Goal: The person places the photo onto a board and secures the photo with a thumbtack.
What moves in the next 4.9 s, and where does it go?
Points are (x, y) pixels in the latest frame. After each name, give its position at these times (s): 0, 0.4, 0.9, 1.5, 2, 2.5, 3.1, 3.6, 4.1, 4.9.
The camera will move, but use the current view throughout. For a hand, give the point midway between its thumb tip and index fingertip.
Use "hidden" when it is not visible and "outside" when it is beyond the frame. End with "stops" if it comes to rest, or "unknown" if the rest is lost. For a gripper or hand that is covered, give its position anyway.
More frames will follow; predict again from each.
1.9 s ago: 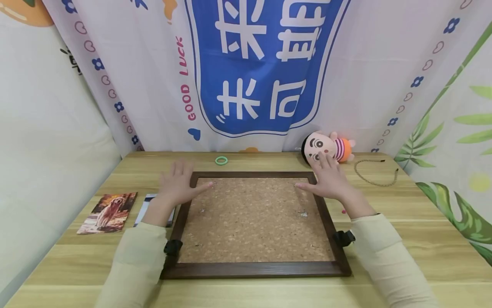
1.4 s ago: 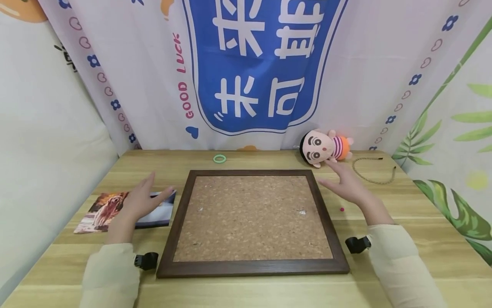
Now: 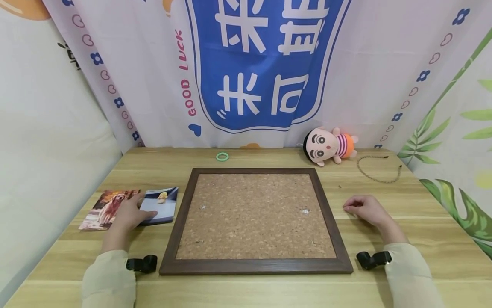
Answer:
blue photo with yellow figure: (158, 206) (158, 206) (152, 201) (166, 185) (215, 174) (258, 176) (293, 182) (295, 190) stops
red thumbtack: (345, 204) (345, 202) (350, 197) (347, 188) (327, 173) (310, 157) (305, 156) (304, 160) (302, 166) (291, 173)
left hand: (145, 203) (142, 204) (134, 195) (151, 180) (198, 170) (240, 170) (274, 176) (278, 185) stops
right hand: (337, 207) (339, 201) (342, 196) (340, 188) (319, 173) (303, 159) (298, 157) (295, 162) (294, 166) (284, 174)

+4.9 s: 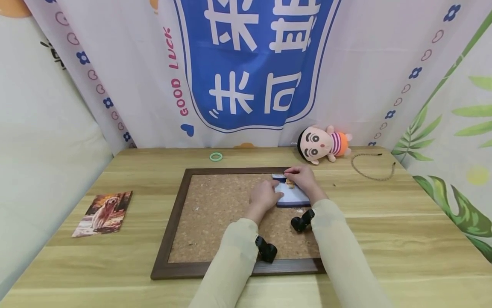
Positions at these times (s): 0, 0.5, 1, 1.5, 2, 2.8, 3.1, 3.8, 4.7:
right hand: (278, 173) (278, 174) (278, 175) (278, 176) (277, 176) (279, 176) (278, 175) (288, 149) (325, 153)

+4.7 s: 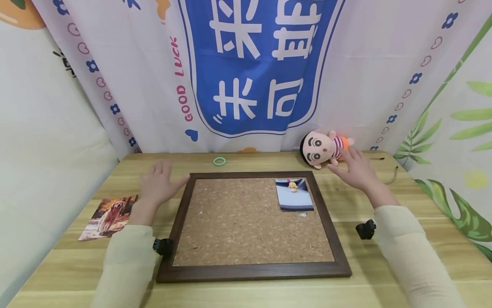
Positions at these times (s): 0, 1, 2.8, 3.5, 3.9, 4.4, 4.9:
dog photo with autumn leaves: (109, 217) (114, 215) hidden (176, 187) (194, 187) (206, 190) (208, 195)
pale pink metallic thumbtack: (338, 189) (338, 186) (337, 181) (327, 172) (308, 166) (289, 167) (269, 174)
left hand: (173, 167) (109, 204) unknown
right hand: (327, 156) (330, 183) (331, 180) (318, 171) (299, 166) (280, 168) (260, 173)

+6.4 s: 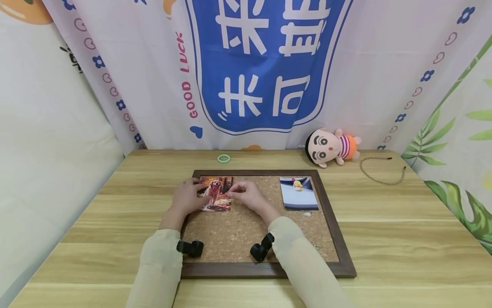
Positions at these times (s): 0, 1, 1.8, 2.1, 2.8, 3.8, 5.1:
pale pink metallic thumbtack: (227, 194) (225, 172) (215, 176) hidden hidden hidden hidden
right hand: (221, 193) (217, 172) (207, 176) stops

